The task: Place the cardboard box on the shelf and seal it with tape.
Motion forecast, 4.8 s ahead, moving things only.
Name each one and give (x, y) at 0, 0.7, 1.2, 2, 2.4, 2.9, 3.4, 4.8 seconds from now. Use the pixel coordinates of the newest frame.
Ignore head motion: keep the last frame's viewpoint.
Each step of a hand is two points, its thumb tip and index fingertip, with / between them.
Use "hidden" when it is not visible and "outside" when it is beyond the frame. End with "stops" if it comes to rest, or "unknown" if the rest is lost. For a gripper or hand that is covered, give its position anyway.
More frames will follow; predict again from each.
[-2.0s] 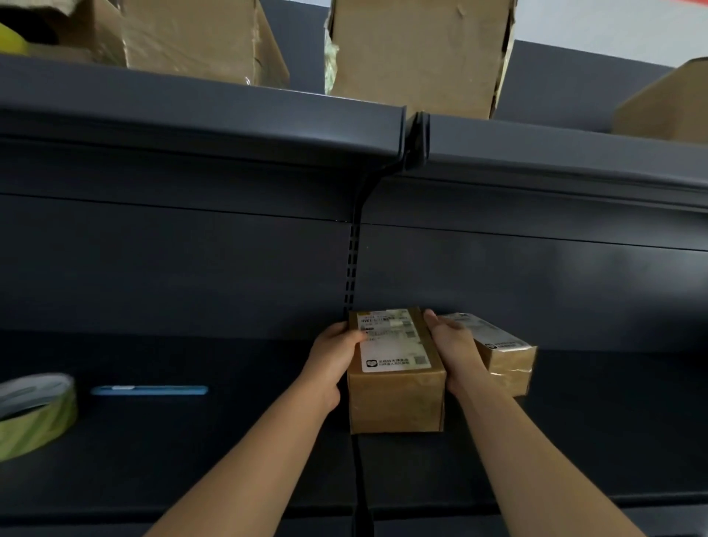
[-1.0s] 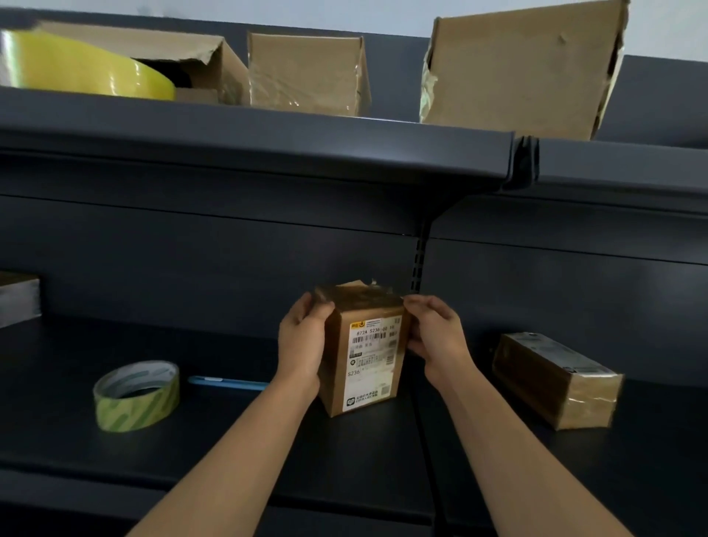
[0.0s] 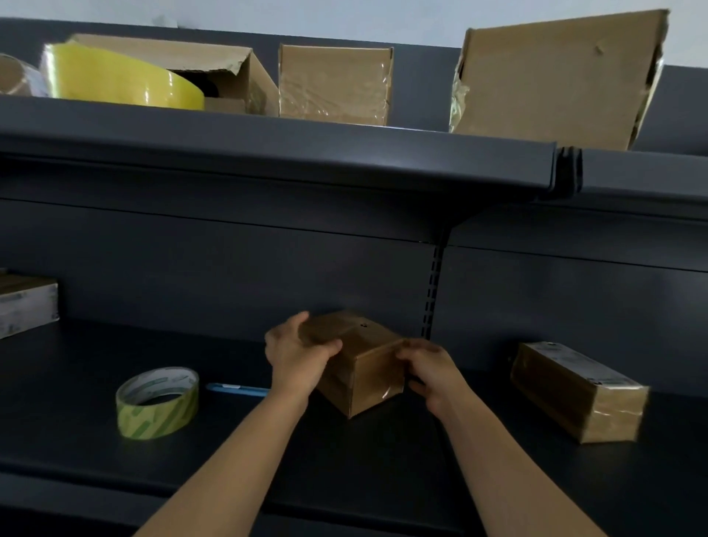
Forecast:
small cardboard box with white shipping label: (356, 361) (359, 375) stops
roll of clear tape with yellow-green core: (157, 402) (157, 402) (157, 402) (157, 392) (182, 364) (164, 370) (165, 367) (207, 373)
left hand: (342, 338)/(310, 307) (305, 325)/(312, 337) (211, 320)/(224, 309) (116, 383)/(135, 362) (156, 351)/(162, 334) (138, 343)/(165, 362) (123, 337)/(173, 373) (198, 344)/(214, 334)
right hand: (397, 355)/(394, 342) (394, 328)/(399, 331) (261, 290)/(266, 282) (152, 389)/(142, 391) (182, 355)/(167, 361) (180, 370)/(164, 352) (185, 385)/(173, 363) (212, 361)/(194, 354)

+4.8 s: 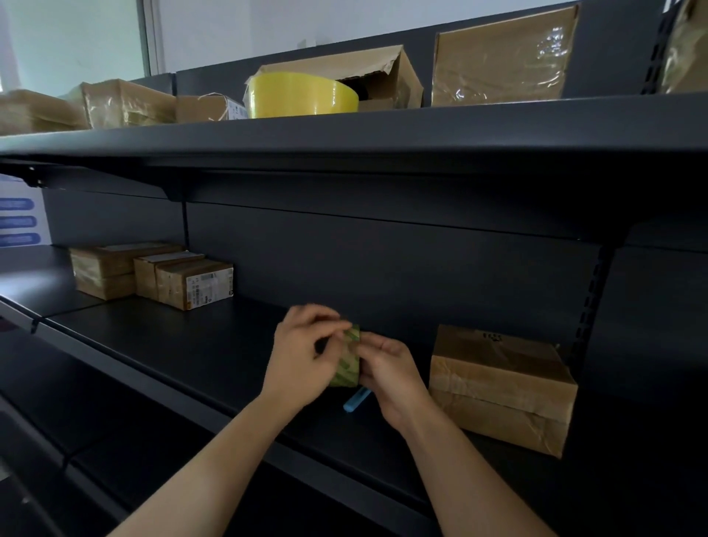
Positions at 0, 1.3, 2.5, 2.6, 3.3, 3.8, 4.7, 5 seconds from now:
roll of clear tape with yellow-green core: (344, 357) (338, 338) (380, 271) (410, 278) (570, 290) (626, 356) (616, 394) (601, 405)
left hand: (340, 329)/(352, 321) (317, 313)/(327, 315) (353, 253)/(354, 251) (365, 251)/(365, 248) (406, 275)/(405, 270) (421, 309)/(421, 304) (423, 341)/(428, 336) (435, 347)/(438, 346)
right hand: (350, 346)/(335, 337) (339, 343)/(323, 343) (389, 274)/(380, 241) (429, 258)/(412, 232) (594, 283)/(579, 253) (631, 333)/(596, 313) (612, 366)/(583, 352) (589, 369)/(566, 362)

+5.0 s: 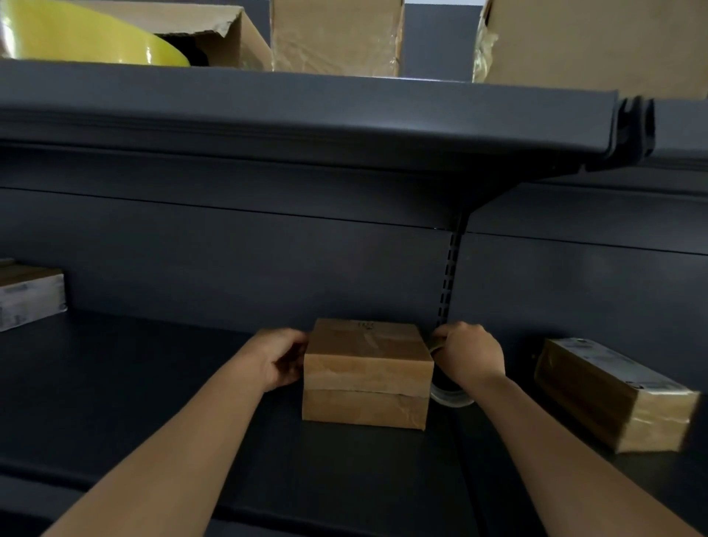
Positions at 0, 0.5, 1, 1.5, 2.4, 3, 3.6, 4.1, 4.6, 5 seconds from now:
small cardboard box with white shipping label: (367, 373) (367, 373) (367, 373) (367, 373) (367, 378) (372, 363) (346, 367) (341, 371) stops
roll of clear tape with yellow-green core: (455, 374) (453, 376) (450, 373) (457, 365) (450, 377) (451, 287) (376, 260) (428, 294) (441, 329) (431, 335)
left hand: (313, 343)/(315, 342) (306, 342)/(311, 336) (323, 285)/(316, 298) (371, 384)/(369, 314) (441, 381)/(404, 311) (416, 337)/(399, 267) (341, 330)/(352, 284) (332, 328)/(347, 285) (334, 327)/(350, 287) (342, 318)/(367, 288)
right hand: (445, 344)/(430, 340) (442, 345)/(432, 342) (430, 362)/(424, 317) (332, 354)/(358, 311) (442, 316)/(429, 317) (449, 262)/(453, 243) (371, 229)/(377, 221) (428, 268)/(410, 253) (443, 302)/(417, 290) (423, 305)/(398, 295)

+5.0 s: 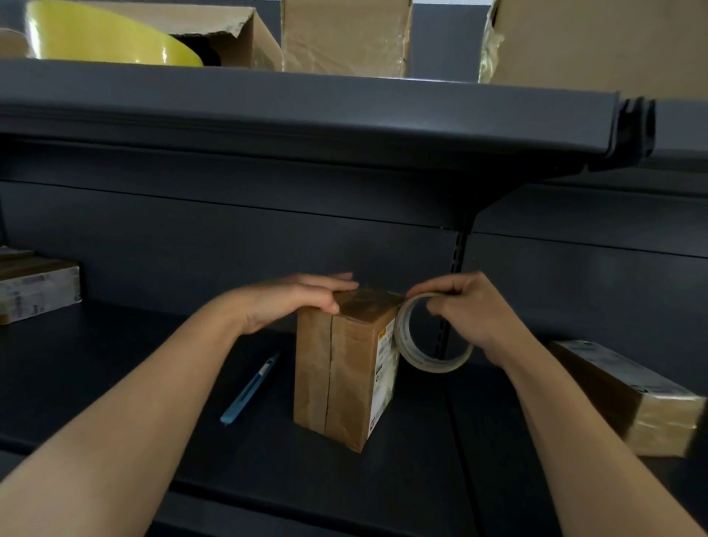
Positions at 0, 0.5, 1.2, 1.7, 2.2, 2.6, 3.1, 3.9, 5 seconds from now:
small cardboard box with white shipping label: (347, 369) (342, 369) (334, 350) (340, 347) (351, 360) (347, 352) (343, 357) (341, 363) (341, 376)
roll of clear tape with yellow-green core: (434, 332) (426, 337) (384, 341) (384, 403) (402, 379) (405, 343) (411, 347) (422, 373) (411, 413)
left hand: (345, 313)/(372, 285) (384, 308)/(398, 284) (347, 297)/(371, 287) (359, 302)/(371, 277) (391, 286)/(362, 299) (360, 298)/(350, 298) (342, 297)/(327, 313) (336, 299)/(328, 321) (335, 316)/(318, 330)
right hand: (426, 303)/(402, 292) (414, 304)/(396, 293) (388, 308)/(364, 319) (376, 343)/(364, 367) (392, 309)/(375, 341) (402, 292)/(408, 294) (386, 299)/(386, 295) (388, 332)/(386, 324) (374, 369)/(376, 369)

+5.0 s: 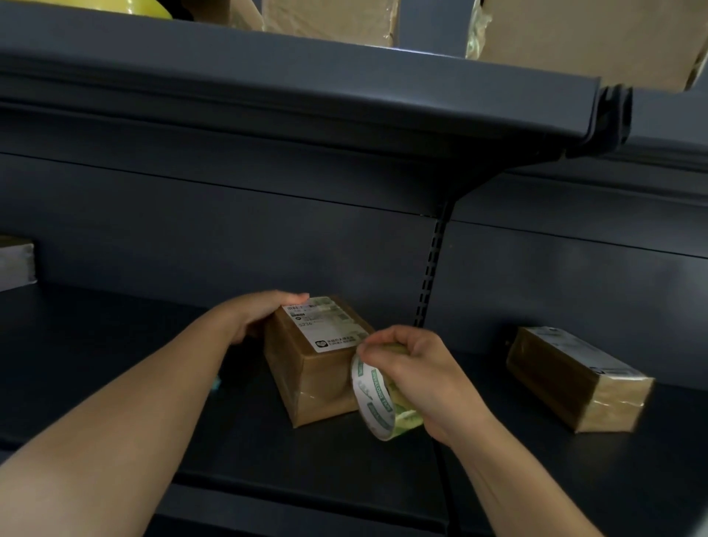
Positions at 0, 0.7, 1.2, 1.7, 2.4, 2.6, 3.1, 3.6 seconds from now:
small cardboard box with white shipping label: (319, 360) (317, 365) (324, 362) (350, 349) (338, 333) (325, 330) stops
roll of clear tape with yellow-green core: (387, 393) (385, 391) (386, 386) (411, 269) (370, 242) (378, 280) (374, 350) (371, 354)
left hand: (314, 300)/(296, 315) (354, 330)/(370, 319) (352, 385)/(362, 314) (373, 309)/(381, 287) (348, 332)/(347, 256) (336, 316)/(327, 247) (335, 313)/(324, 253) (338, 314)/(367, 267)
right hand: (353, 351)/(354, 351) (351, 346)/(346, 344) (367, 356)/(380, 319) (401, 252)/(420, 199) (360, 198)/(363, 199) (358, 223)/(359, 228) (362, 300)/(361, 298) (356, 301)/(356, 296)

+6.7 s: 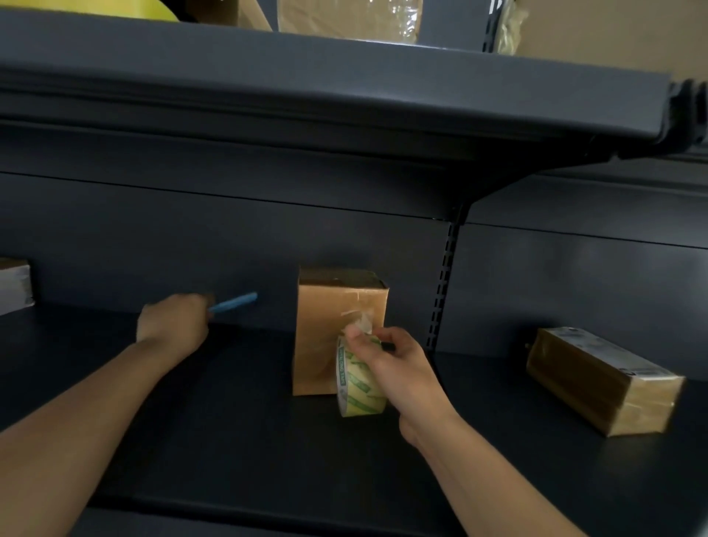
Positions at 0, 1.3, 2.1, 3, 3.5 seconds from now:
roll of clear tape with yellow-green core: (361, 374) (358, 374) (353, 372) (352, 369) (352, 392)
blue utility knife: (227, 304) (398, 312) (410, 323) (414, 291) (361, 278)
left hand: (198, 315)/(206, 313) (345, 360)/(348, 322) (339, 340)/(354, 331) (336, 336)/(351, 329) (340, 359)/(353, 352)
right hand: (347, 320)/(361, 326) (424, 317)/(420, 314) (431, 324)/(415, 316) (404, 305)/(416, 311) (346, 306)/(367, 272)

